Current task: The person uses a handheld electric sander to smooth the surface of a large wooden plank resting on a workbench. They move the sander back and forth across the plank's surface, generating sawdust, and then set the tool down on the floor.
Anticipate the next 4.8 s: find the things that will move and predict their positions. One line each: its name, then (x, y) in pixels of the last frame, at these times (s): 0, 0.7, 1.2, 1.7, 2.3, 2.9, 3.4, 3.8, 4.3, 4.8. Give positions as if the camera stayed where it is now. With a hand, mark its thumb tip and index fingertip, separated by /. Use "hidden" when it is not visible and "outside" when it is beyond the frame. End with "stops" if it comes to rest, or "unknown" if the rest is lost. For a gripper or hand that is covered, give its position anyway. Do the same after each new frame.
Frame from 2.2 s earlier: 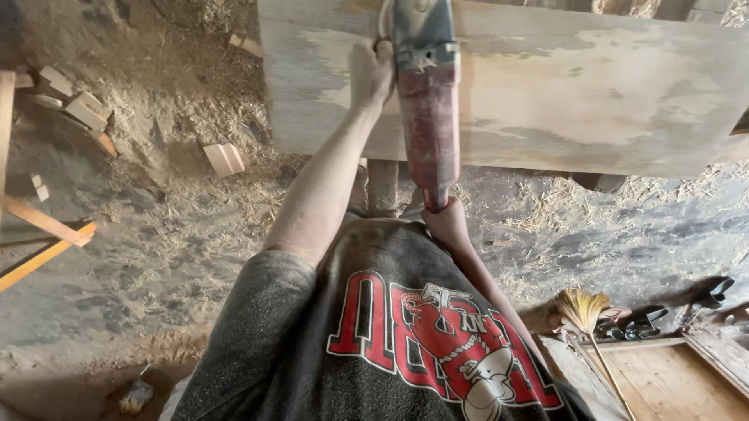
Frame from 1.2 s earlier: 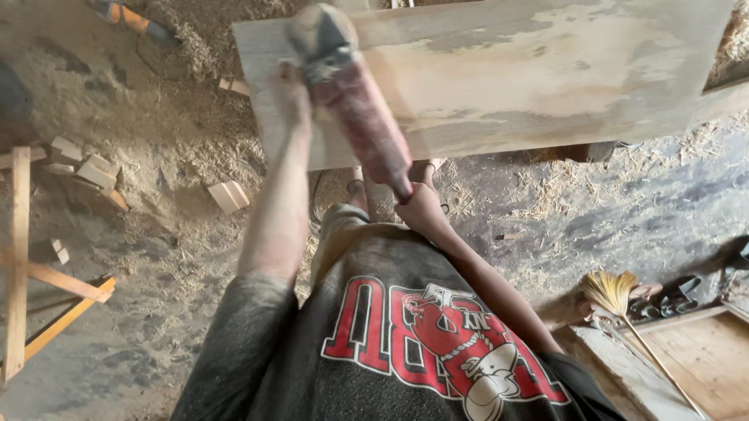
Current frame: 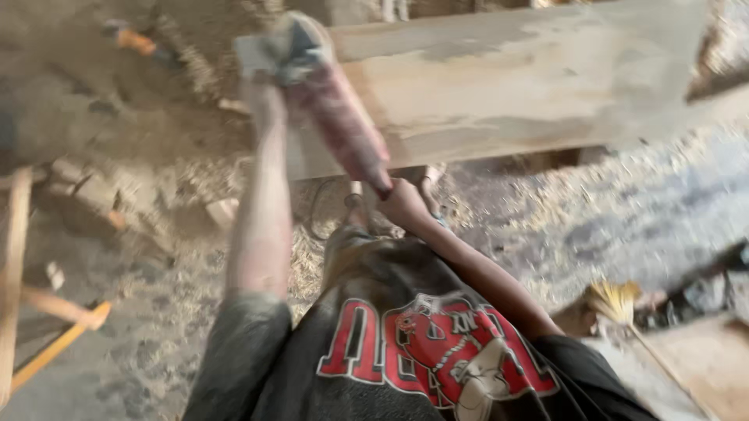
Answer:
red electric disc sander: (335, 111) (518, 121) (652, 149) (503, 115) (386, 126) (362, 154) (524, 161) (493, 164) (360, 171) (367, 183)
left hand: (264, 70)/(274, 72) (482, 67)/(479, 73) (647, 69)/(635, 74) (464, 48)/(462, 50) (331, 80)/(337, 83) (306, 129)/(311, 125) (491, 102)/(492, 106) (453, 112)/(452, 112) (304, 150)/(316, 152) (310, 169)/(316, 172)
right hand: (374, 200)/(380, 197) (516, 218)/(516, 221) (593, 234)/(596, 231) (490, 211)/(492, 216) (404, 213)/(412, 219) (410, 232)/(414, 224) (505, 246)/(506, 247) (484, 250)/(488, 255) (410, 246)/(414, 240) (419, 259)/(416, 247)

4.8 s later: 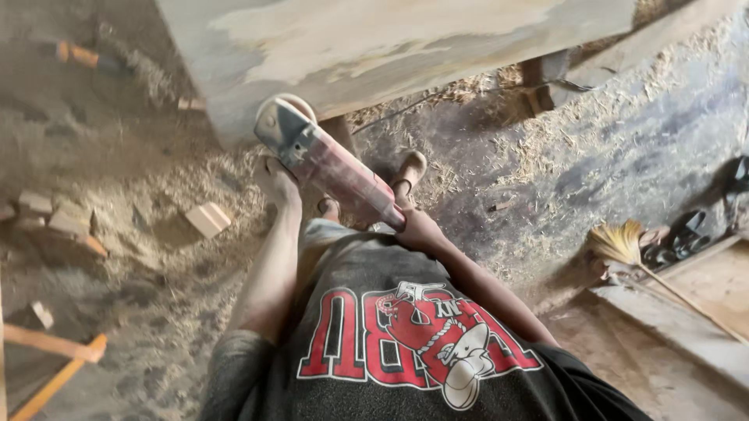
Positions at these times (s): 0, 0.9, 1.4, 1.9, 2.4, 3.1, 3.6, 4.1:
red electric disc sander: (331, 166) (505, 101) (635, 98) (625, 144) (630, 149) (551, 168) (497, 225) (472, 220)
left hand: (273, 162)/(279, 164) (470, 50)/(467, 55) (662, 17)/(660, 9) (687, 91)/(676, 100) (701, 113)/(683, 118) (571, 134)/(563, 134) (518, 212)/(524, 205) (448, 253)/(464, 238)
right hand: (395, 231)/(392, 221) (511, 189)/(511, 187) (585, 166)/(584, 162) (597, 179)/(580, 167) (551, 182)/(549, 171) (539, 196)/(534, 196) (486, 249)/(480, 248) (465, 243)/(461, 245)

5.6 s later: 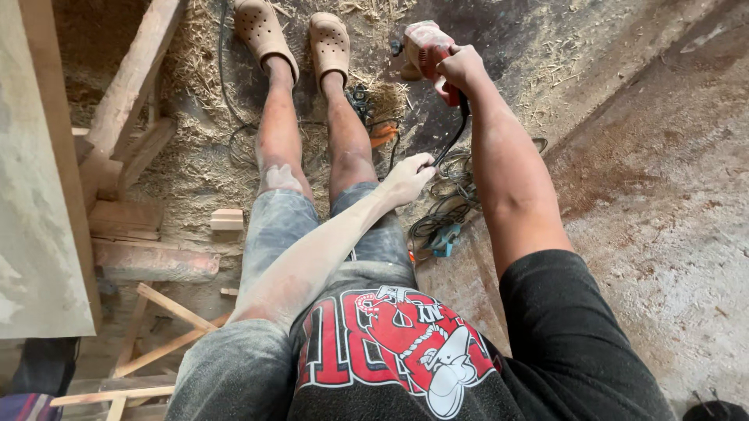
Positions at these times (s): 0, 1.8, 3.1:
red electric disc sander: (433, 56) (416, 5) (351, 35)
left hand: (433, 171)/(432, 173) outside (110, 95)/(64, 120)

